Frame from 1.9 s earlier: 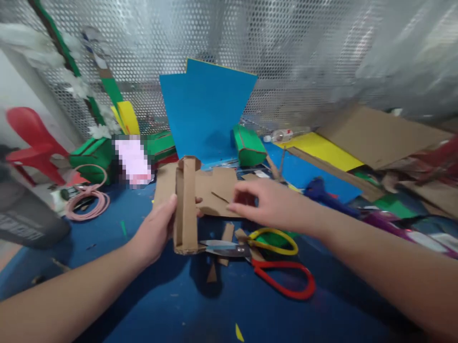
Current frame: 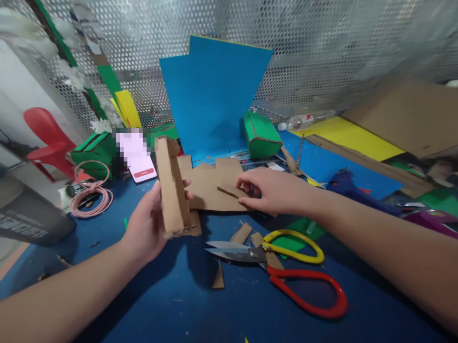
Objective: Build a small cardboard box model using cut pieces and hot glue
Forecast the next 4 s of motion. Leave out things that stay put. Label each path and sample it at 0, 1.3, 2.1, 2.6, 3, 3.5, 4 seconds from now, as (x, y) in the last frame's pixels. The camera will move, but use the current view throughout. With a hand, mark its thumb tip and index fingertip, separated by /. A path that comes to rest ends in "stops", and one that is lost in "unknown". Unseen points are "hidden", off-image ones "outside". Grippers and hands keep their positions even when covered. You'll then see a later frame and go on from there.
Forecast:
open cardboard box frame: (174, 189) (188, 243) (186, 225) (184, 226) (187, 224) (197, 208) (196, 211)
narrow cardboard strip: (235, 193) (223, 215) (208, 227) (206, 223) (206, 216) (209, 197) (207, 198)
left hand: (168, 179)/(187, 184) (183, 198)/(202, 195) (187, 235)/(175, 178) (195, 233)/(194, 193) (195, 222)/(201, 196) (169, 174)/(168, 168) (168, 175)/(170, 171)
right hand: (239, 199)/(240, 190) (216, 213)/(214, 197) (222, 228)/(208, 211) (213, 231)/(207, 218) (214, 227)/(200, 208) (237, 221)/(223, 205) (235, 219)/(221, 216)

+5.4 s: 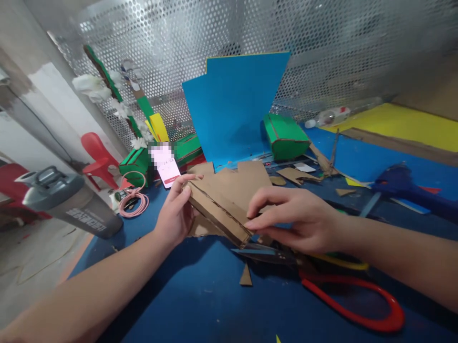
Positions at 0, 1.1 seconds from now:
open cardboard box frame: (217, 214) (210, 194)
narrow cardboard strip: (222, 204) (253, 180)
left hand: (193, 185)/(194, 180) (190, 188)/(184, 168)
right hand: (259, 228)/(247, 234) (271, 191)/(282, 187)

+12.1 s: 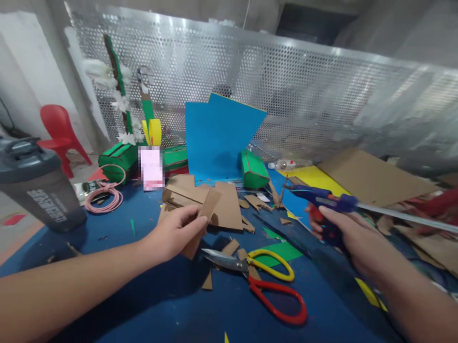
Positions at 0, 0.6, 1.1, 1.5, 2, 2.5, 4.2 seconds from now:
blue hot glue gun: hidden (255, 219) (257, 221) (261, 221) (263, 218) (266, 223) (271, 222)
narrow cardboard strip: (201, 224) (206, 233) (207, 234) (206, 230) (205, 227) (208, 231) (210, 230)
left hand: (210, 219)/(203, 230) (218, 233)/(216, 242) (217, 233)/(220, 241) (216, 231)/(216, 239) (215, 226)/(213, 237) (217, 232)/(213, 242) (216, 228)/(215, 242)

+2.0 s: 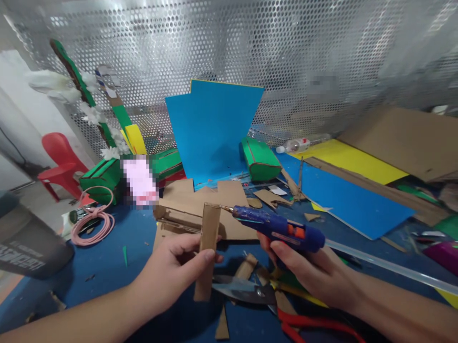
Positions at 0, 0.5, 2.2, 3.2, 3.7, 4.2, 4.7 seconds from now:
blue hot glue gun: (282, 229) (287, 235) (294, 235) (297, 238) (272, 279) (272, 285) (274, 285)
narrow cardboard strip: (207, 252) (211, 256) (212, 256) (202, 232) stops
left hand: (218, 251)/(220, 262) (221, 259)/(221, 270) (219, 254)/(222, 271) (208, 231)/(205, 244) (207, 228)/(208, 241) (206, 227)/(209, 240) (204, 224)/(212, 234)
right hand: (266, 242)/(256, 240) (272, 253)/(264, 253) (277, 250)/(272, 254) (278, 254)/(273, 255) (258, 290)/(274, 307) (256, 298)/(270, 309) (259, 300)/(272, 307)

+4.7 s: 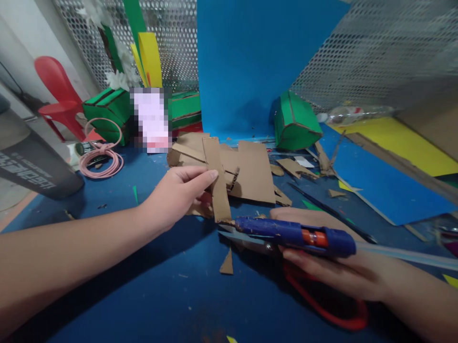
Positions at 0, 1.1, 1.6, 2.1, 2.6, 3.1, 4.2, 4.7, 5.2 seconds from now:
open cardboard box frame: (198, 158) (198, 158) (198, 158) (198, 158) (198, 158) (198, 158) (226, 178) (239, 199) (246, 215)
blue hot glue gun: (298, 236) (310, 231) (317, 228) (378, 147) (395, 183) hidden hidden hidden hidden
narrow cardboard strip: (217, 180) (213, 176) (214, 175) (213, 174) (223, 183) (247, 214) (290, 169) (306, 187) (296, 200)
left hand: (221, 173)/(226, 185) (214, 168)/(218, 182) (216, 167)/(217, 183) (221, 170)/(217, 182) (234, 183)/(221, 191) (254, 225)/(238, 228) (196, 159)/(192, 174) (207, 179)/(214, 165) (215, 197)/(221, 175)
right hand: (278, 247)/(282, 254) (283, 240)/(291, 252) (284, 237)/(294, 248) (348, 166)/(354, 170) (353, 184)/(367, 187) (256, 224)/(239, 217) (291, 159)/(272, 168) (301, 176)/(274, 179) (297, 197)/(268, 196)

